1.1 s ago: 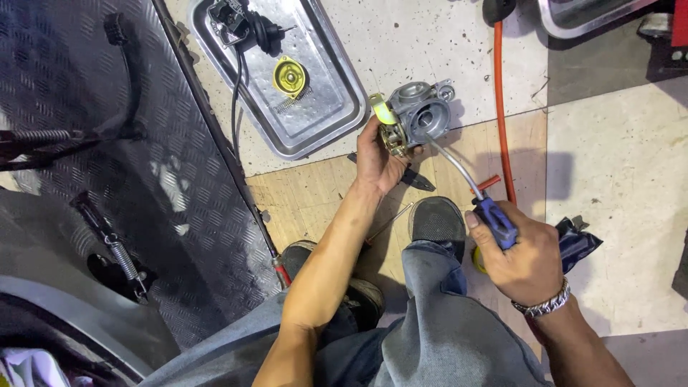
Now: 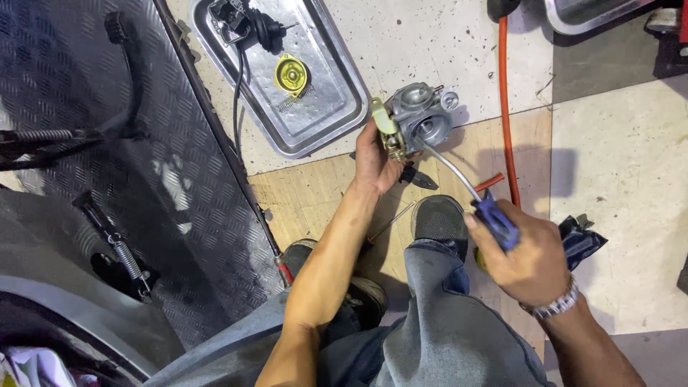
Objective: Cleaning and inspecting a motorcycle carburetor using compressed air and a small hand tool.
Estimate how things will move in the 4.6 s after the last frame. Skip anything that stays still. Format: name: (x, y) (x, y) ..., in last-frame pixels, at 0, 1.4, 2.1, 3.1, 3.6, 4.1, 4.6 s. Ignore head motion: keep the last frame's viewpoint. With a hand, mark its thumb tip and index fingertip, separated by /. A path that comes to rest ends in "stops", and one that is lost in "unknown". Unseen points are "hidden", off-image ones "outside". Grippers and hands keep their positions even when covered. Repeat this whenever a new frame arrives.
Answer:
silver metal carburetor: (416, 118) (396, 142) (402, 141) (414, 124) (397, 114) (348, 110) (310, 90)
blue air blow gun with orange hose: (496, 220) (534, 223) (516, 229) (467, 136) (459, 142) (449, 149) (449, 149)
left hand: (379, 110)/(406, 103) (380, 123)/(402, 111) (375, 125)/(394, 109) (419, 138)/(402, 106) (403, 166)/(388, 105) (338, 147)/(331, 102) (257, 86)/(235, 70)
right hand: (475, 223)/(485, 223) (507, 221)/(508, 219) (491, 234)/(501, 237) (454, 152)/(488, 115) (429, 82)/(399, 86) (352, 69)/(355, 89) (318, 62)/(311, 78)

